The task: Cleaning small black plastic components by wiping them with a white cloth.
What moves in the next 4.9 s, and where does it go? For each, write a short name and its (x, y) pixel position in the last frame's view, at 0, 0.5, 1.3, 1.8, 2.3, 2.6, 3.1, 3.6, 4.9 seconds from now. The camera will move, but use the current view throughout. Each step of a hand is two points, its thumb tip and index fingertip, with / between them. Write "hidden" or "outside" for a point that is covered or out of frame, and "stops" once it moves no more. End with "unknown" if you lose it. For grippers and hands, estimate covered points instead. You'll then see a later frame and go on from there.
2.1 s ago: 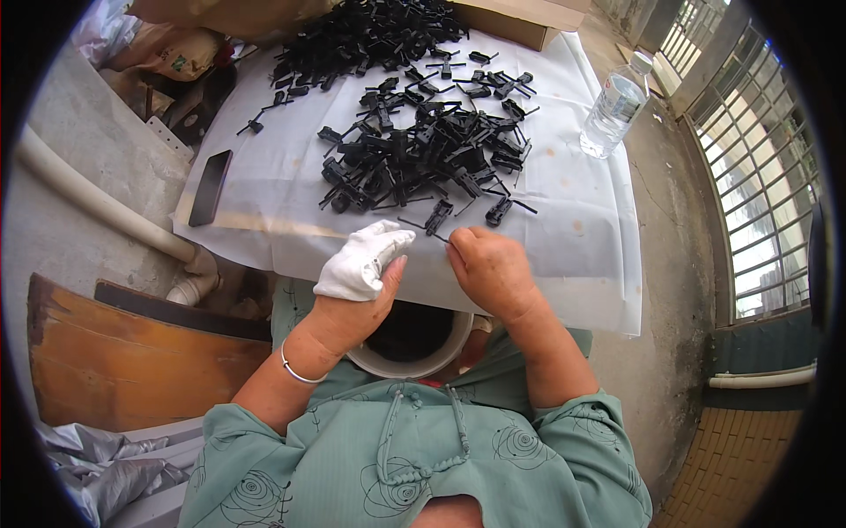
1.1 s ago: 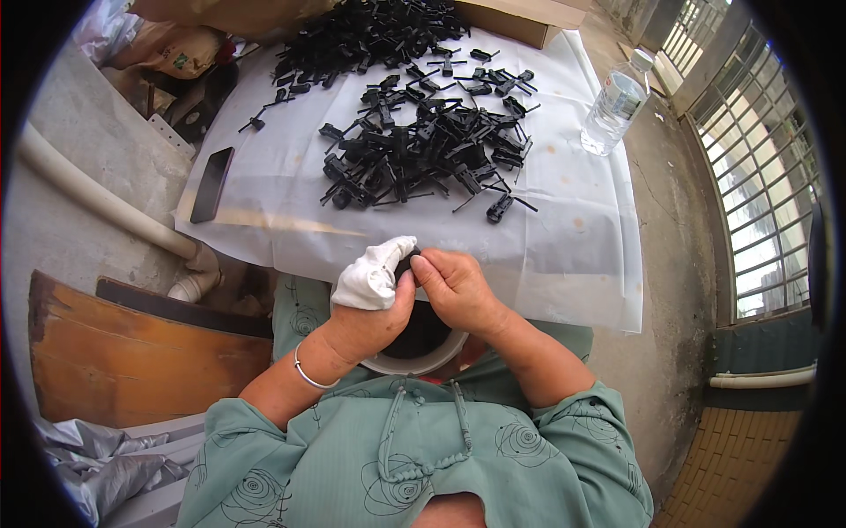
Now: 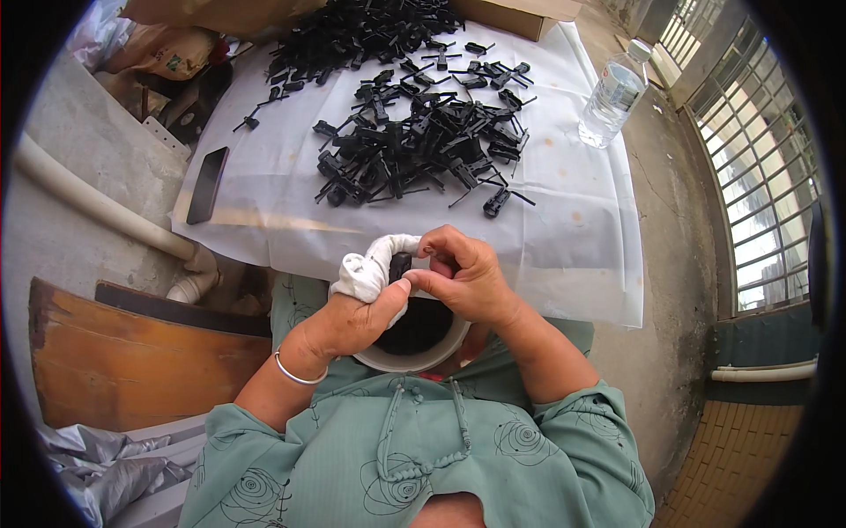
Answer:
black plastic component: (496, 202) (496, 202) (433, 269) (411, 252) (403, 262) (394, 263) (390, 256) (398, 259) hidden
black plastic component: (464, 173) (464, 173) (464, 173) (464, 173) (464, 173) (464, 173) (464, 173) (464, 173) (417, 240)
small metal blade tool: hidden hidden (458, 238) hidden hidden hidden (438, 266) hidden hidden
left hand: (402, 282)/(414, 244) (402, 278)/(409, 249) (415, 263)/(426, 258) (410, 265)/(410, 243) (409, 269)/(408, 244) (398, 272)/(399, 247) (394, 268)/(400, 232) (403, 272)/(411, 247) (410, 261)/(411, 233)
right hand: (414, 273)/(417, 257) (408, 270)/(421, 277) (439, 253)/(439, 257) (403, 279)/(417, 269) (415, 258)/(426, 270) (400, 259)/(403, 276) (412, 269)/(413, 256) (407, 263)/(416, 272) (410, 251)/(424, 259)

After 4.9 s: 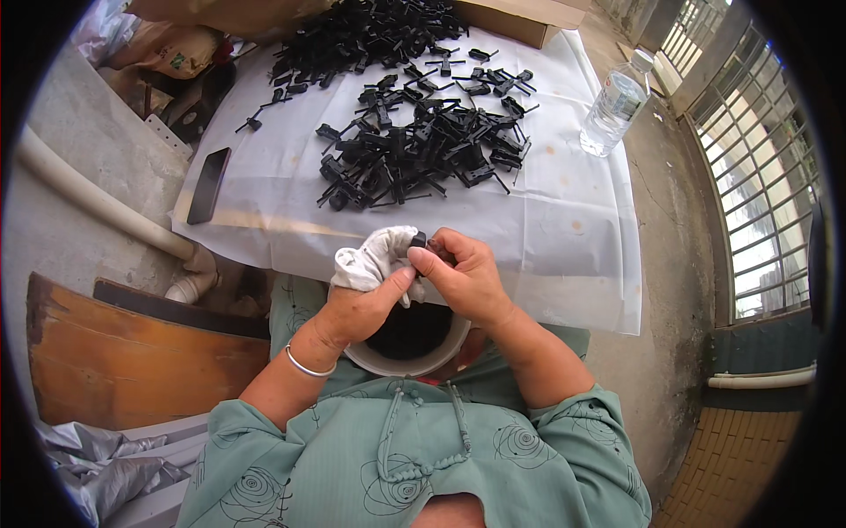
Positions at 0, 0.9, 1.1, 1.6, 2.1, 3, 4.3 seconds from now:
black plastic component: (418, 246) (394, 257) (378, 255) (362, 260) (350, 252) hidden hidden
black plastic component: hidden hidden hidden hidden hidden (379, 229) (365, 240)
left hand: (410, 266)/(411, 238) (390, 269)/(394, 243) (388, 263)/(381, 239) (370, 272)/(378, 236) (367, 267)/(372, 242) (374, 233)/(378, 211) (373, 249)/(367, 225)
right hand: (411, 256)/(424, 265) (395, 257)/(390, 275) (396, 262)/(398, 265) (385, 271)/(391, 264) (372, 255)/(385, 263) (385, 246)/(394, 242) (383, 246)/(389, 253)

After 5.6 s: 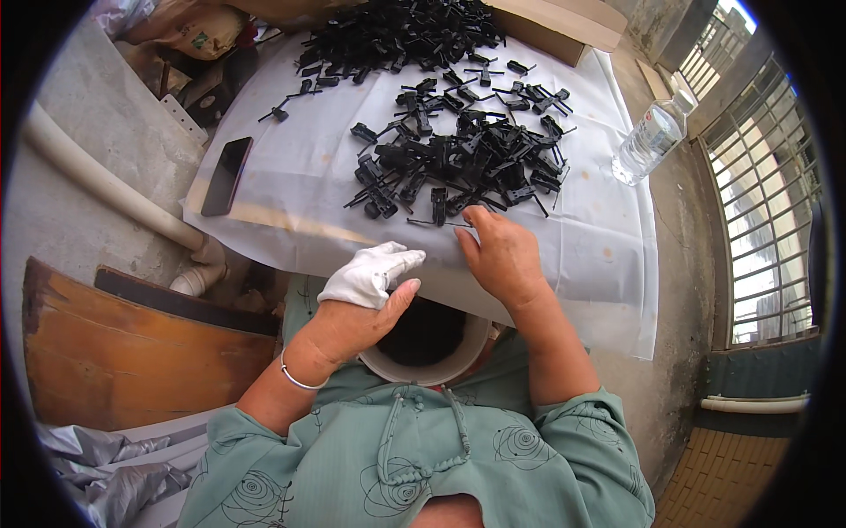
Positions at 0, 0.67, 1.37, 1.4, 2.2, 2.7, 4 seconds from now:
black plastic component: (439, 205) (430, 256) (398, 244) (393, 242) (405, 261) (420, 292) hidden
left hand: (411, 281)/(414, 253) (426, 271)/(431, 244) (408, 259)/(405, 229) (403, 255)/(398, 224) (409, 273)/(420, 250) (426, 296)/(436, 271) (428, 263)/(424, 230)
right hand: (455, 234)/(463, 232) (428, 251)/(441, 263) (425, 258)/(426, 263) (427, 262)/(428, 262) (422, 269)/(430, 270) (470, 226)/(478, 233) (437, 254)/(437, 261)

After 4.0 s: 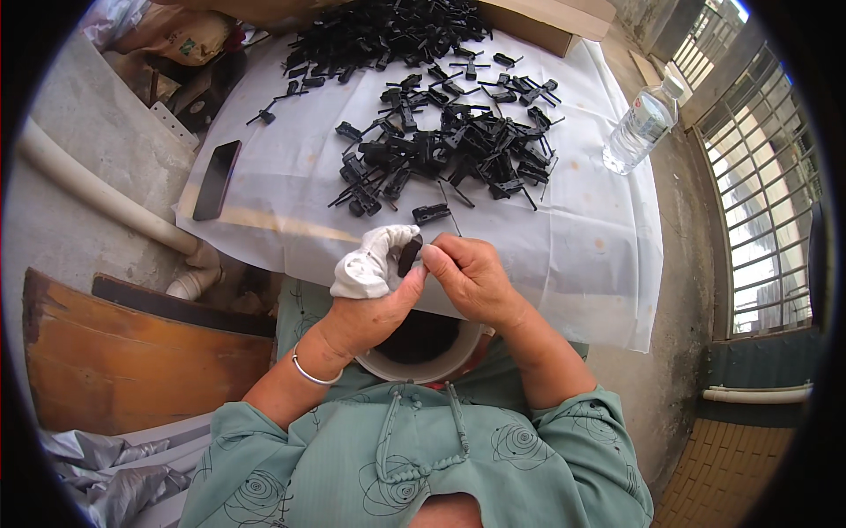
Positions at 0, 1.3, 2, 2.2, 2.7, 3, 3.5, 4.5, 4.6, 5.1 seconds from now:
black plastic component: (430, 214) (432, 219) (416, 246) (421, 263) (407, 264) (399, 266) (383, 248) (398, 286) hidden hidden
black plastic component: (366, 199) (366, 199) (366, 199) (366, 199) (366, 199) (366, 199) (366, 199) (366, 199) (366, 199) (411, 198)
left hand: (416, 260)/(411, 225) (395, 257)/(403, 232) (414, 253)/(413, 235) (415, 267)/(420, 246) (408, 273)/(410, 246) (401, 278)/(402, 251) (392, 260)/(387, 226) (397, 286)/(406, 254) (363, 233)/(379, 205) (413, 210)/(409, 189)
right hand: (425, 250)/(426, 257) (463, 226)/(473, 226) (415, 285)/(418, 268) (421, 251)/(433, 253) (414, 260)/(417, 277) (407, 264)/(410, 281) (418, 273)/(420, 271) (411, 281)/(423, 294) (419, 272)/(434, 288) (414, 266)/(430, 259)

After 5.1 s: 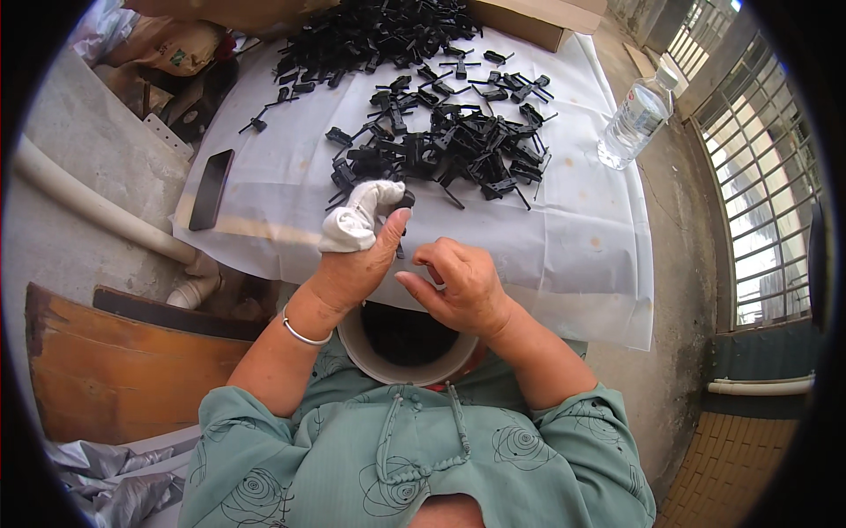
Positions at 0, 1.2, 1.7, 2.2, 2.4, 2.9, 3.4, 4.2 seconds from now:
black plastic component: (400, 203) (401, 257) (381, 247) (389, 259) (397, 262) (392, 273) (386, 283) hidden
black plastic component: hidden (367, 214) (367, 214) (367, 214) (367, 214) (367, 214) (367, 214) (393, 245)
left hand: (404, 215)/(400, 194) (404, 266)/(403, 241) (383, 251)/(387, 221) (400, 274)/(409, 247) (404, 276)/(412, 251) (397, 288)/(408, 263) (398, 290)/(383, 242) (389, 261)/(379, 234)
right hand: (406, 272)/(421, 265) (407, 253)/(412, 272) (416, 268)/(420, 259) (409, 266)/(417, 273) (406, 265)/(416, 280) (404, 277)/(414, 297) (418, 273)/(431, 289) (404, 283)/(416, 292)

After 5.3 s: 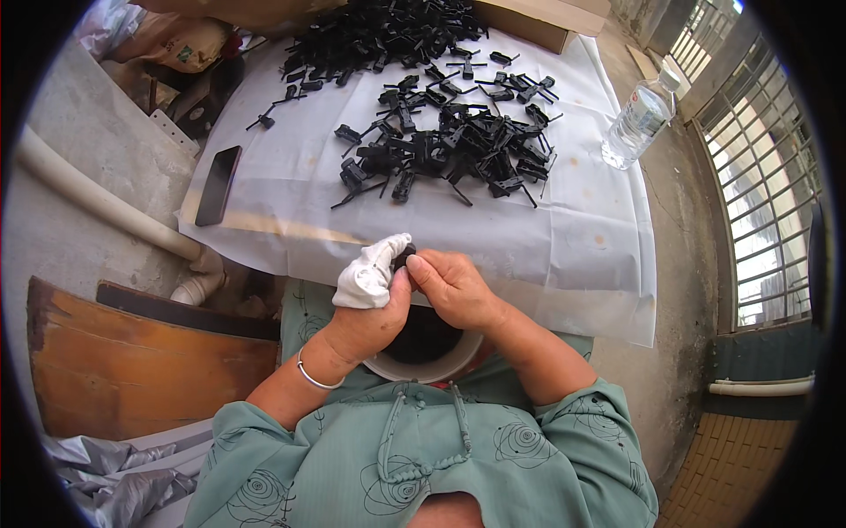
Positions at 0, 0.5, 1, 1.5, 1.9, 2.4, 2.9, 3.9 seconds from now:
black plastic component: (403, 256) (389, 243) (402, 257) (408, 265) hidden hidden hidden hidden
black plastic component: (352, 176) (352, 176) (352, 176) (352, 176) (350, 177) (425, 201) (412, 219) (405, 250)
left hand: (404, 272)/(405, 242) (400, 255)/(393, 224) (407, 272)/(419, 247) (409, 279)/(415, 254) (345, 177)/(350, 156) (415, 209)/(423, 181) (409, 223)/(408, 209) (409, 262)/(407, 233)
right hand: (409, 259)/(409, 277) (419, 268)/(421, 265) (420, 258)/(430, 259) (414, 267)/(416, 285) (425, 258)/(439, 270) (432, 215)/(435, 202) (407, 262)/(413, 242) (413, 253)/(414, 267)

